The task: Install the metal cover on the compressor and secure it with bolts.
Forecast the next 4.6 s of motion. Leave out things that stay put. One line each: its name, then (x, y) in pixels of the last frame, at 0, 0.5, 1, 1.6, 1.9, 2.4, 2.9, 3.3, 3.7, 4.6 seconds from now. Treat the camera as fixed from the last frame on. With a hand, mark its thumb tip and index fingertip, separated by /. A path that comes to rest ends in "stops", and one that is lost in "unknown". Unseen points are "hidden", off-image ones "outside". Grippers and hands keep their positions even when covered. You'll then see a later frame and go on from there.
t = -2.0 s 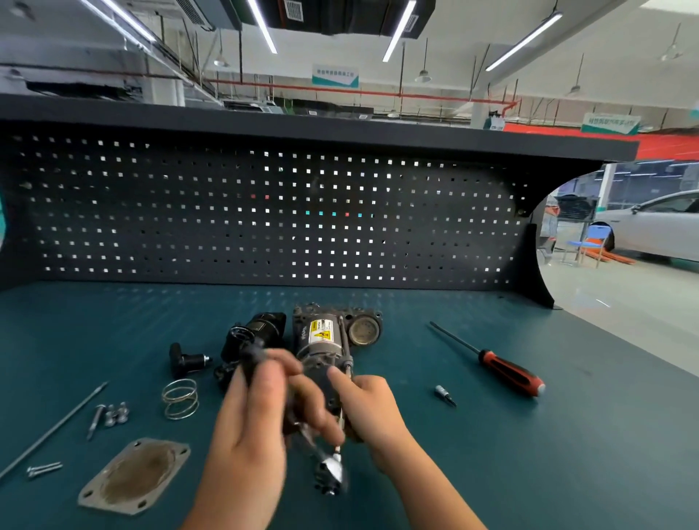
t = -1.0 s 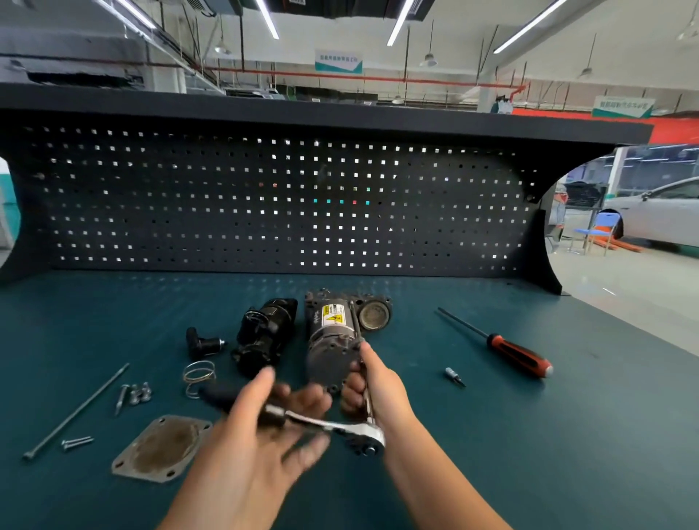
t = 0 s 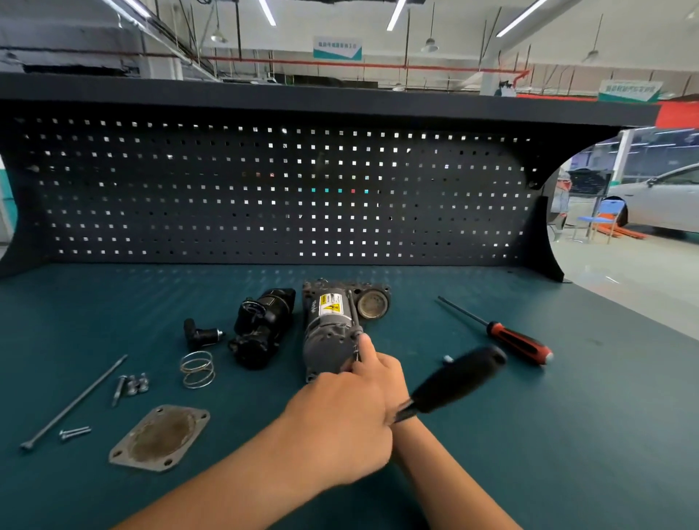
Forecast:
ratchet wrench with black grip and extension: (406, 410) (281, 437) (342, 388) (285, 419) (285, 436) (407, 425) (282, 431) (291, 415) (383, 408) (243, 384)
left hand: (376, 398)/(367, 361) (359, 398)/(382, 408) (355, 399)/(378, 379) (371, 400)/(386, 411) (367, 409)/(387, 406) (371, 397)/(360, 401) (370, 397)/(408, 419) (369, 403)/(361, 350) (376, 396)/(381, 345) (315, 397)/(334, 385)
right hand: (353, 339)/(348, 372) (345, 339)/(339, 369) (349, 338)/(329, 371) (345, 339)/(336, 359) (350, 338)/(336, 360) (350, 335)/(342, 366) (346, 341)/(341, 362) (350, 338)/(336, 362) (351, 345)/(335, 360) (350, 395)/(335, 348)

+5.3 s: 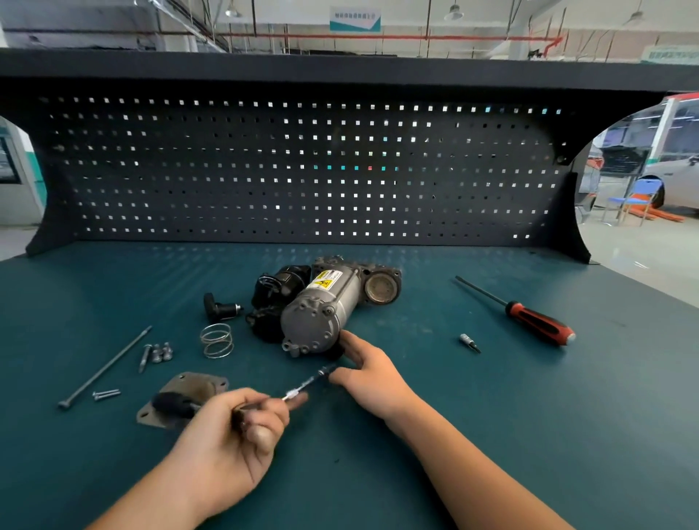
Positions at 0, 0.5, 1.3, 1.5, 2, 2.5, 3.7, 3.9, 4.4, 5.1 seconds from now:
ratchet wrench with black grip and extension: (235, 413) (191, 384) (213, 383) (235, 384) (229, 382) (237, 365) (207, 363) (210, 371) (253, 358) (319, 379)
grey metal compressor with yellow label: (329, 297) (329, 297) (329, 297) (330, 297) (330, 296) (342, 296) (331, 295) (332, 295) (342, 293) (346, 291)
left hand: (291, 431)/(315, 395) (272, 397)/(308, 378) (282, 393)/(309, 368) (280, 391)/(309, 359) (268, 399)/(298, 346) (323, 390)/(343, 365) (299, 383)/(321, 358) (292, 378)/(303, 351) (327, 381)/(341, 340) (317, 358)/(329, 346)
right hand: (334, 376)/(334, 327) (339, 364)/(329, 337) (335, 363)/(334, 332) (336, 364)/(335, 332) (337, 364)/(332, 336) (341, 366)/(333, 353) (335, 358)/(330, 293) (338, 359)/(331, 293) (341, 364)/(351, 290) (340, 356)/(353, 289)

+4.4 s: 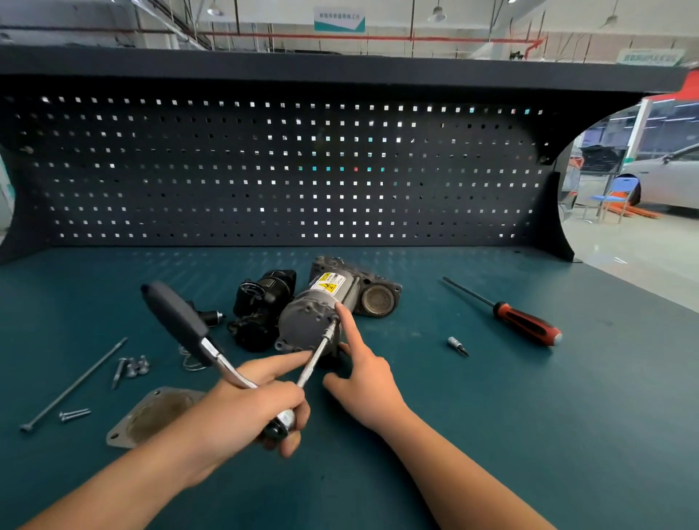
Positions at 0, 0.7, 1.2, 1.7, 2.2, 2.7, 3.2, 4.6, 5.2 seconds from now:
ratchet wrench with black grip and extension: (232, 373) (303, 392) (192, 396) (189, 379) (247, 349) (291, 349) (286, 392) (212, 390) (228, 360)
grey metal compressor with yellow label: (327, 299) (330, 297) (322, 300) (323, 300) (329, 299) (349, 292) (329, 294) stops
left hand: (311, 394)/(325, 350) (300, 370)/(313, 357) (288, 392)/(304, 373) (279, 384)/(308, 351) (292, 382)/(331, 340) (289, 370)/(312, 362) (313, 363)/(327, 326) (306, 403)/(338, 362) (298, 391)/(330, 348)
right hand: (327, 373)/(336, 297) (326, 364)/(337, 295) (332, 369)/(324, 294) (328, 371)/(327, 298) (337, 369)/(332, 298) (322, 347)/(327, 295) (336, 348)/(330, 305) (330, 333)/(325, 302) (329, 336)/(329, 306)

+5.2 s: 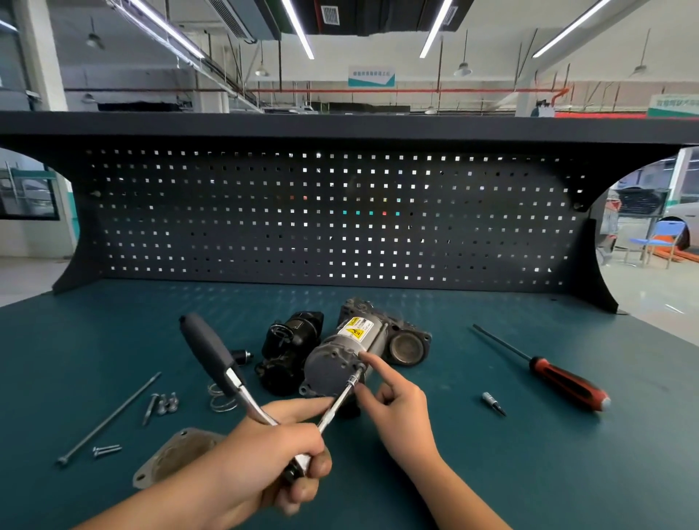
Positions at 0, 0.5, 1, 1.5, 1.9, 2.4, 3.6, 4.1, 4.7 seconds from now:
ratchet wrench with black grip and extension: (256, 408) (262, 400) (275, 418) (271, 408) (304, 408) (306, 436) (278, 410) (316, 421) (218, 447)
grey metal compressor with yellow label: (355, 343) (356, 342) (355, 343) (355, 344) (357, 343) (358, 342) (356, 344) (373, 336) (347, 346)
left hand: (323, 447)/(357, 401) (325, 451)/(372, 406) (359, 474)/(378, 402) (341, 468)/(373, 406) (331, 458)/(369, 410) (350, 457)/(354, 430) (335, 476)/(368, 406) (323, 460)/(340, 438) (310, 436)/(329, 420)
right hand: (355, 385)/(356, 355) (350, 388)/(352, 346) (342, 393)/(345, 344) (346, 389)/(356, 341) (348, 387)/(355, 345) (351, 388)/(353, 342) (354, 390)/(354, 343) (351, 388)/(352, 343) (339, 398)/(340, 341)

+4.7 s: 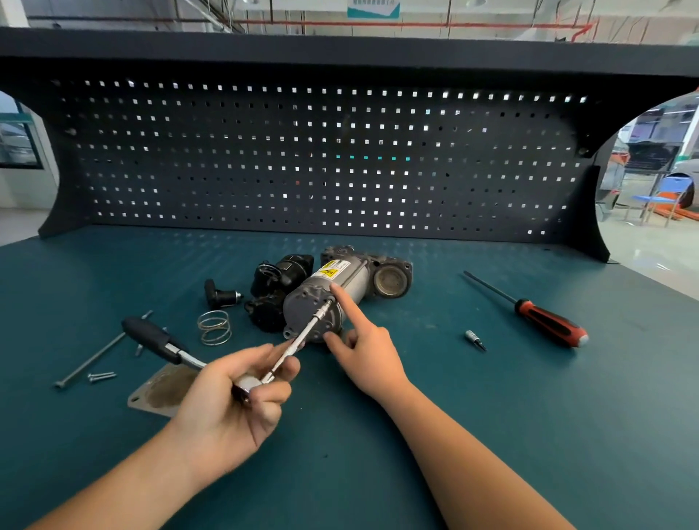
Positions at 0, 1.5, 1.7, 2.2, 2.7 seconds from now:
ratchet wrench with black grip and extension: (199, 364) (226, 343) (223, 342) (233, 365) (245, 363)
left hand: (289, 355)/(311, 346) (317, 381)/(337, 354) (300, 372)/(333, 354) (312, 366)/(326, 347) (187, 276)/(178, 302)
right hand: (326, 333)/(328, 279) (333, 332)/(345, 333) (340, 331)/(352, 324) (327, 308)/(330, 333) (332, 307)/(319, 332)

